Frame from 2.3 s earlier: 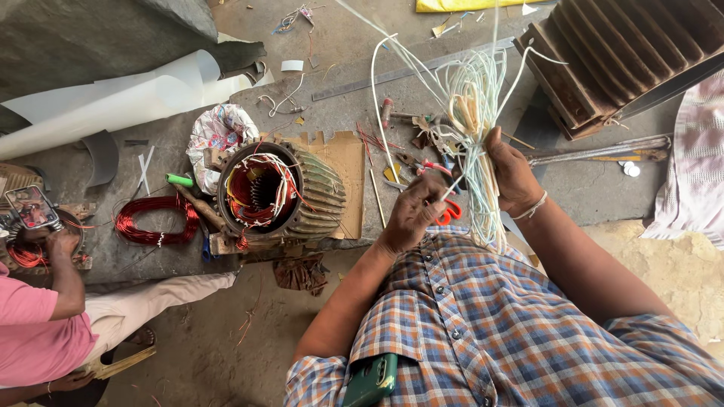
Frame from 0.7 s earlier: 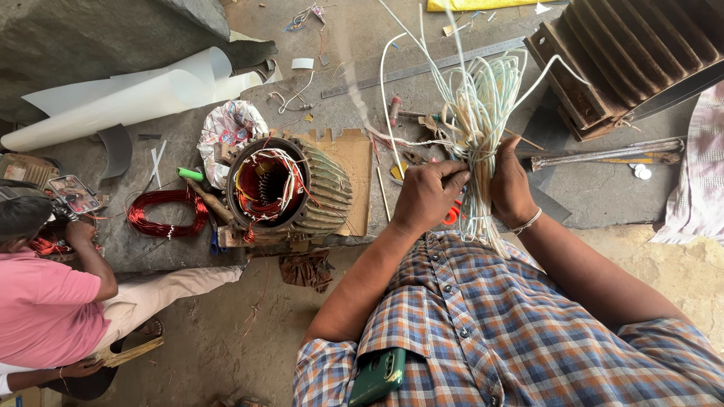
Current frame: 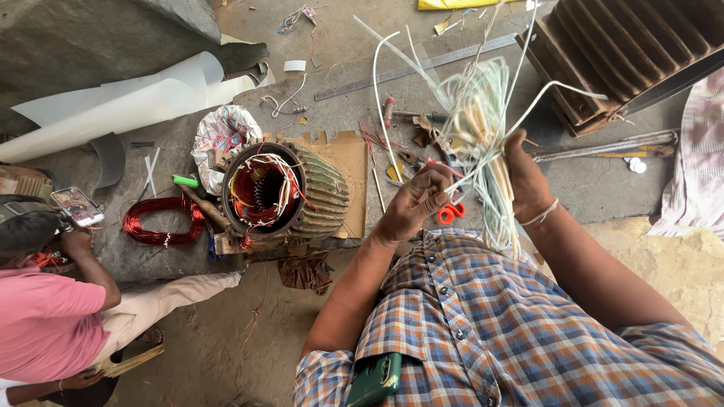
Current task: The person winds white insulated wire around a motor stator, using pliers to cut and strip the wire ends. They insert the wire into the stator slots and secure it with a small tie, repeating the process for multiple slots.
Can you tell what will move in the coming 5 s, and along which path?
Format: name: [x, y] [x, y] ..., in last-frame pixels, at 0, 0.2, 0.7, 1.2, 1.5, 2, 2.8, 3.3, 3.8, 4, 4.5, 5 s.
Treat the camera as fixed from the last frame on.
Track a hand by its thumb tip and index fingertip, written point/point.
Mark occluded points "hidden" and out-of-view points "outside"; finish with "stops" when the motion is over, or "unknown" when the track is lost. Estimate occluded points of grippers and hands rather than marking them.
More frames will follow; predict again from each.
bundle of white insulated wire: [486, 147] [503, 142] [541, 111] [542, 109] [567, 114] [589, 106] [575, 122] [514, 148] [519, 150] [514, 153] [506, 160] [499, 164]
long white insulated wire strand: [458, 184] [469, 189] [438, 210] [421, 236] [416, 227] [424, 265] [400, 258] hidden hidden hidden [478, 243] [479, 231]
left hand: [445, 199]/[445, 199] [451, 215]/[448, 222] [386, 268]/[393, 269] [368, 286]/[371, 292] [322, 284]/[330, 288] [363, 333]/[371, 336] [343, 269]/[357, 253] [494, 163]/[500, 148] [492, 164]/[492, 144] [487, 165]/[492, 142] [477, 161]/[485, 138] [475, 170]/[483, 151]
right hand: [519, 136]/[474, 150] [523, 127]/[496, 128] [575, 108]/[537, 106] [574, 95]/[535, 98] [587, 95]/[556, 90] [626, 84]/[572, 94] [598, 111]/[545, 113] [504, 162]/[499, 136] [526, 127]/[498, 152] [521, 137]/[494, 149] [509, 154]/[489, 150] [503, 149]/[482, 161]

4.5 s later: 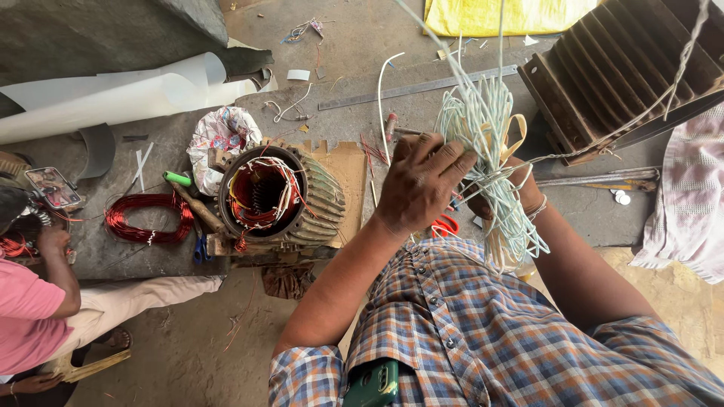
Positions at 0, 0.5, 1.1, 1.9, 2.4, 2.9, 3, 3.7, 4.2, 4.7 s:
bundle of white insulated wire: [491, 175] [484, 179] [476, 185] [477, 200] [549, 176] [530, 150] [526, 153] [518, 146] stops
long white insulated wire strand: [458, 254] [460, 242] [447, 238] [324, 150] [314, 161] [282, 199] [337, 180] [476, 173] [419, 226] [405, 210]
left hand: [462, 173]/[470, 151] [460, 182]/[469, 164] [451, 166]/[449, 162] [197, 102]/[195, 98] unknown
right hand: [494, 170]/[476, 165] [489, 165]/[469, 176] [494, 170]/[459, 184] [482, 190]/[460, 197] [546, 162]/[532, 168] [519, 131]/[526, 126] [512, 142]/[538, 114] [555, 165]/[549, 162] [472, 225]/[464, 227] [570, 160]/[570, 154]

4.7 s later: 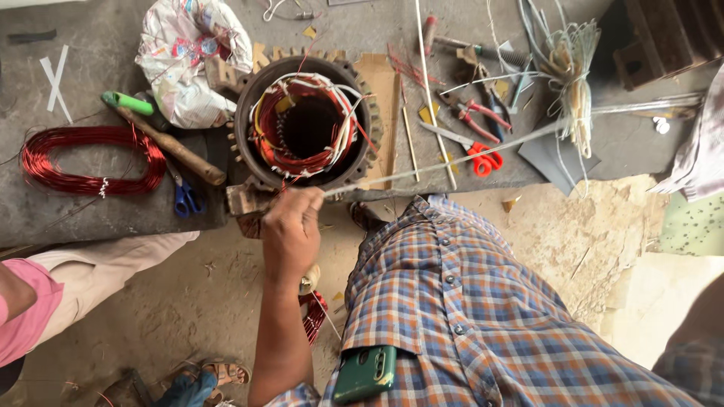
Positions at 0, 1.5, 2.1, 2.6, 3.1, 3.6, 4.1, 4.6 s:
long white insulated wire strand: [475, 155] [475, 91] [461, 41] [470, 38] [468, 36] [486, 22] stops
red-handled scissors: [477, 153] [492, 185] [497, 183] [500, 147] [490, 146] [468, 144] stops
left hand: [323, 198]/[323, 194] [455, 157]/[431, 144] [447, 162]/[441, 150] [437, 154]/[439, 148] [433, 148]/[415, 126] [390, 102]/[384, 86] [381, 107]/[387, 95] [381, 110]/[386, 96]
right hand: [659, 99]/[657, 92] [500, 201]/[487, 188] [497, 195]/[489, 186] [501, 156]/[498, 144] [449, 151]/[430, 146] [421, 95]/[419, 94] [406, 104]/[407, 98] [404, 107]/[402, 100]

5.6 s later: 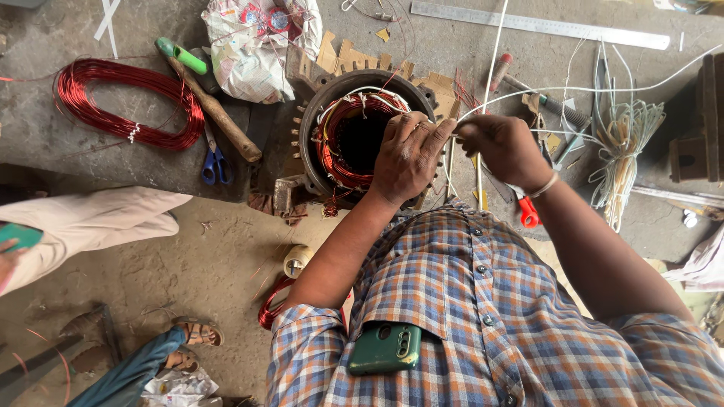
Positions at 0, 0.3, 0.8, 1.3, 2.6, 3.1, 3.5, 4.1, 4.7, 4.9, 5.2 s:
left hand: [440, 138]/[451, 116] [443, 136]/[442, 120] [440, 136]/[432, 132] [440, 135]/[433, 131] [434, 134]/[431, 129] [441, 136]/[435, 127] [438, 136]/[434, 128] [437, 137]/[435, 128] [429, 148]/[432, 127] [427, 150]/[430, 128] [420, 138]/[427, 121]
right hand: [463, 129]/[456, 131] [462, 126]/[455, 144] [446, 140]/[450, 135] [456, 133]/[451, 145] [459, 120]/[447, 128] [452, 139]/[452, 130] [452, 127]/[454, 149] [449, 136]/[452, 136] [446, 140]/[450, 133] [444, 128]/[446, 143] [465, 115]/[447, 133]

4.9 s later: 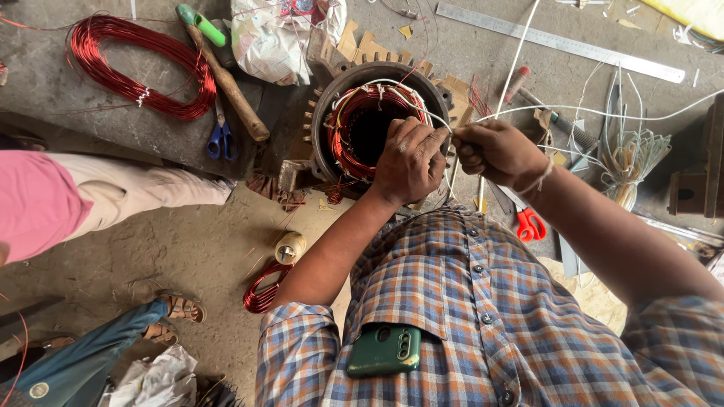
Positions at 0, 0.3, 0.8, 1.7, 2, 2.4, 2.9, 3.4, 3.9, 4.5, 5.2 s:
red-handled pliers: [528, 181] [528, 181] [528, 181] [528, 181] [528, 181] [528, 181] [528, 181] [521, 171] [544, 168] [492, 166] [491, 161]
left hand: [437, 150]/[443, 128] [432, 137]/[440, 120] [438, 92]/[439, 103] [434, 161]/[426, 158] [426, 166]/[420, 166] [427, 153]/[417, 159] [410, 157]/[409, 148] [418, 153]/[409, 142] [437, 148]/[427, 137] [443, 151]/[442, 135] [446, 149]/[439, 137]
right hand: [456, 130]/[456, 145] [478, 120]/[458, 136] [457, 128]/[438, 133] [443, 139]/[432, 136] [424, 149]/[420, 143] [446, 137]/[435, 121] [544, 207]/[548, 199] [502, 180]/[519, 164] [536, 190]/[536, 180] [514, 183]/[520, 180] [505, 185]/[508, 159]

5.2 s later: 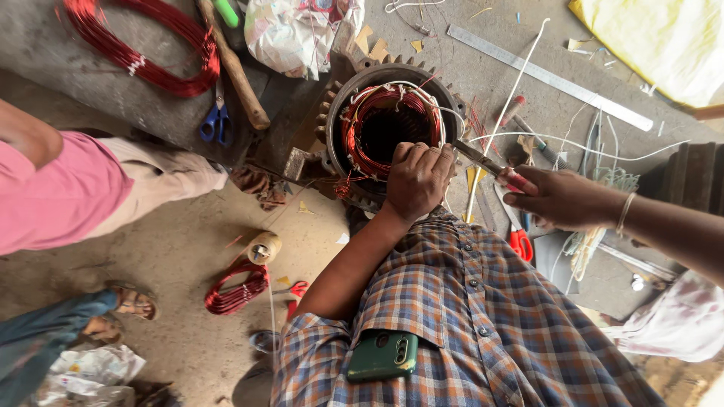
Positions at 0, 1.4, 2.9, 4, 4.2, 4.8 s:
left hand: [454, 159]/[449, 147] [424, 147]/[419, 144] [411, 152]/[404, 147] [404, 155]/[397, 156] [397, 148]/[403, 154] [405, 145]/[401, 147]
right hand: [505, 201]/[507, 178] [428, 134]/[423, 130] [414, 135]/[411, 135] [413, 137]/[416, 146] stops

